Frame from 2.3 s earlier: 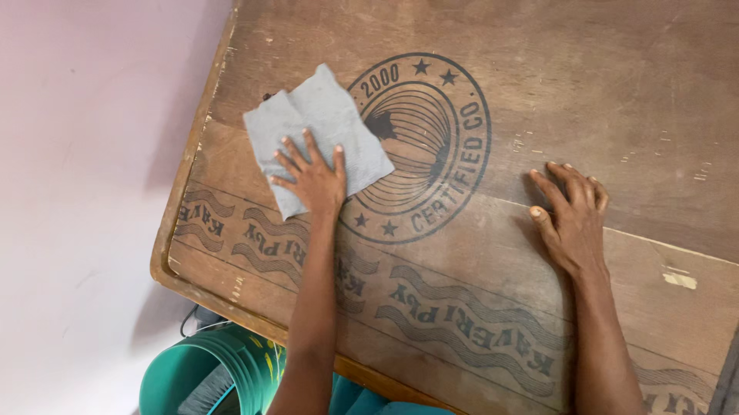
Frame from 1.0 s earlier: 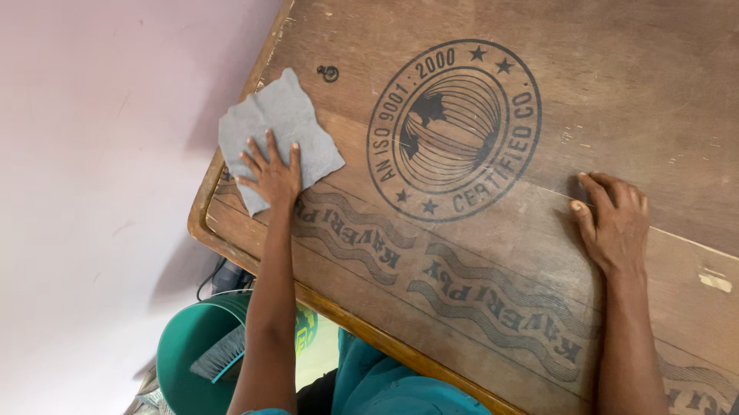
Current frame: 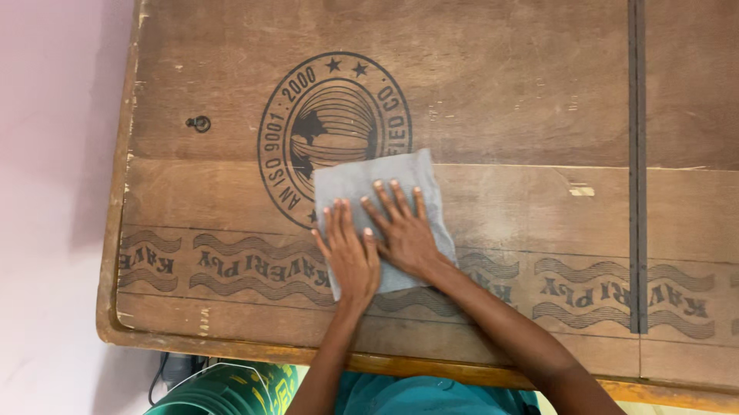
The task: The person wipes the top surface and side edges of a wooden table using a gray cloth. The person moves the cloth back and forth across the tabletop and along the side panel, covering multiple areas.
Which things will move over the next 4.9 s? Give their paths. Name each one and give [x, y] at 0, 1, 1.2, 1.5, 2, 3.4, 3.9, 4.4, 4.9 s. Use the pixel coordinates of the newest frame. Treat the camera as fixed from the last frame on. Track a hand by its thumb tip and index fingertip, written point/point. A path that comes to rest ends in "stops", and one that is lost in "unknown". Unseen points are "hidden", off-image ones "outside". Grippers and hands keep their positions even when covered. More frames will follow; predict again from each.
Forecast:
gray cloth: [382, 224] [571, 178] [565, 189] [465, 175] [481, 225] [164, 267] [359, 241] [540, 263] [488, 179]
left hand: [365, 228]/[345, 202] [335, 203]/[310, 184] [335, 202]/[309, 183] [329, 202]/[306, 185] [490, 246]/[478, 205] [177, 281]/[142, 272] [367, 263]/[352, 222] [536, 291]/[543, 243] [489, 196]/[484, 158]
right hand: [367, 235]/[365, 198] [546, 176]/[576, 146] [533, 186]/[569, 159] [425, 184]/[440, 145] [467, 224]/[487, 190] [283, 252]/[274, 220] [374, 253]/[374, 219] [548, 261]/[564, 234] [488, 173]/[501, 139]

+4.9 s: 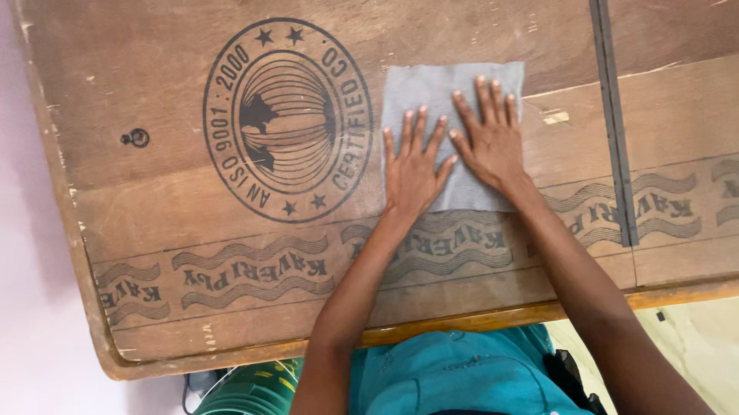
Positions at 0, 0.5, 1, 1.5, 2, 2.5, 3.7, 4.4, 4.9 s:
gray cloth: [451, 138] [292, 259] [277, 152] [447, 154] [507, 62] outside outside [448, 50] [457, 64]
left hand: [456, 157]/[444, 116] [305, 282]/[271, 254] [283, 166]/[252, 136] [457, 171]/[433, 126] [496, 74]/[477, 29] [441, 30]/[417, 0] [455, 29]/[430, 1] [471, 31]/outside [512, 78]/[516, 34]
right hand: [451, 133]/[458, 92] [293, 285]/[270, 245] [277, 173]/[260, 132] [441, 165]/[443, 121] [499, 61]/[513, 19] [424, 0]/outside outside [440, 50]/[456, 9] [566, 12]/[551, 5]

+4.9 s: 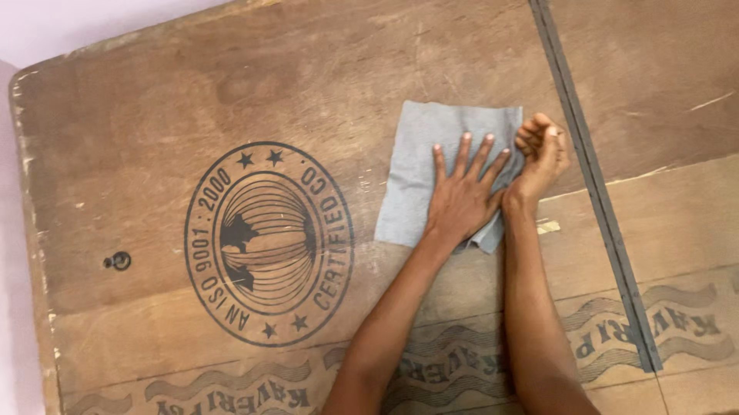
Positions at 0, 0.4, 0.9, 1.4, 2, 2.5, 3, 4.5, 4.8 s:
gray cloth: [450, 175] [359, 134] [151, 260] [359, 203] [405, 274] [354, 147] [365, 156] [520, 313] [515, 311]
left hand: [509, 188]/[507, 146] [405, 126]/[380, 93] [172, 221]/[134, 217] [405, 192]/[374, 158] [381, 291]/[364, 259] [341, 156]/[322, 128] [346, 153]/[324, 125] [499, 325]/[473, 290] [494, 325]/[467, 287]
right hand: [555, 127]/[538, 119] [567, 134]/[542, 124] [543, 133]/[519, 125] [403, 207]/[400, 170] [409, 304]/[407, 258] [355, 169]/[343, 137] [366, 179]/[361, 140] [536, 346]/[532, 295] [533, 340]/[537, 285]

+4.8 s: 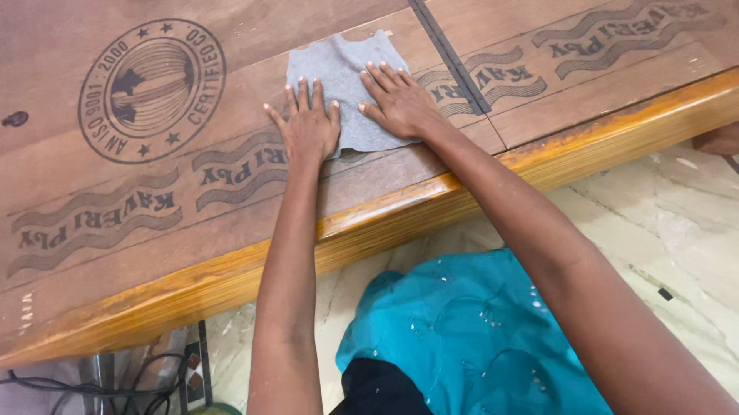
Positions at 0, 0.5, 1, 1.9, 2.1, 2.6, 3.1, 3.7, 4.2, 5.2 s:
gray cloth: [351, 95] [350, 95] [412, 113] [485, 91] [491, 88] [489, 85] [482, 81] [485, 73] [467, 118] [495, 31]
left hand: [334, 103]/[314, 81] [339, 111]/[317, 88] [404, 115]/[379, 88] [500, 123]/[488, 80] [504, 116]/[483, 72] [580, 211]/[581, 183] [551, 242]/[582, 209] outside [390, 12]/[393, 17] [418, 22]/[411, 23]
right hand: [362, 107]/[365, 73] [363, 108]/[364, 77] [430, 125]/[417, 90] [499, 114]/[495, 80] [500, 108]/[479, 65] [501, 113]/[471, 88] [489, 107]/[464, 84] [471, 113]/[443, 79] [472, 132]/[439, 101] [488, 93]/[495, 75]

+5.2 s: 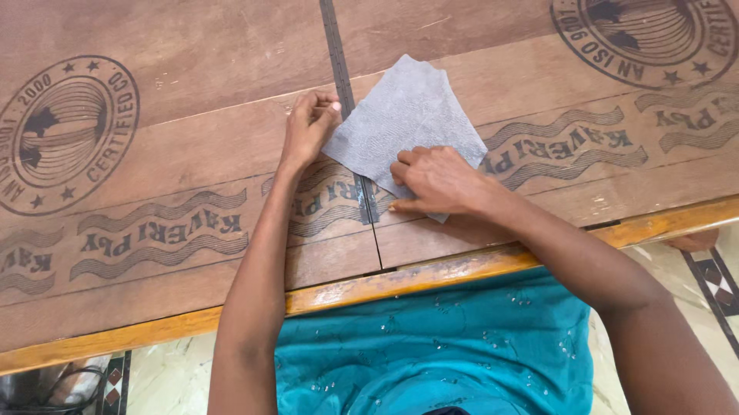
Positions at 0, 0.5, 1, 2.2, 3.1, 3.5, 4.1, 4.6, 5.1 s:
gray cloth: [408, 135] [439, 170] [436, 166] outside [410, 174] [501, 83] [453, 106] [487, 79] [476, 112]
left hand: [335, 105]/[333, 102] [361, 141]/[356, 118] [361, 141]/[357, 121] [357, 138]/[355, 118] [361, 119]/[345, 99] [374, 128]/[347, 102] [408, 140]/[380, 105] [425, 166]/[406, 126] [413, 152]/[393, 116]
right hand: [393, 202]/[407, 180] [422, 217]/[428, 186] [438, 232]/[426, 216] [522, 25]/[451, 37] [383, 188]/[370, 151] [475, 86]/[488, 54] [425, 117]/[431, 82] [457, 83]/[470, 51] [448, 121]/[456, 86]

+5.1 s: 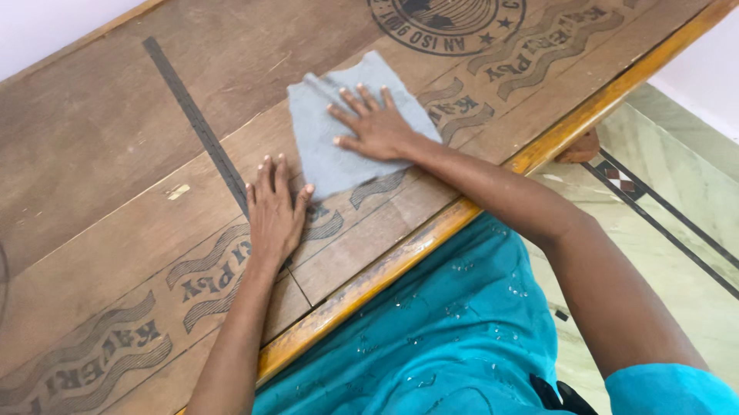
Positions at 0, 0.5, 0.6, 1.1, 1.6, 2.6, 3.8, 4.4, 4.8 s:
gray cloth: [358, 124] [427, 146] [473, 117] [485, 96] [313, 170] [331, 121] [428, 46] [471, 65] [345, 154]
right hand: [335, 142]/[332, 107] [413, 165]/[399, 129] [453, 128]/[445, 95] [457, 108]/[456, 74] [296, 192]/[278, 158] [308, 139]/[301, 106] [402, 50]/[418, 21] [443, 67]/[459, 38] [324, 178]/[313, 140]

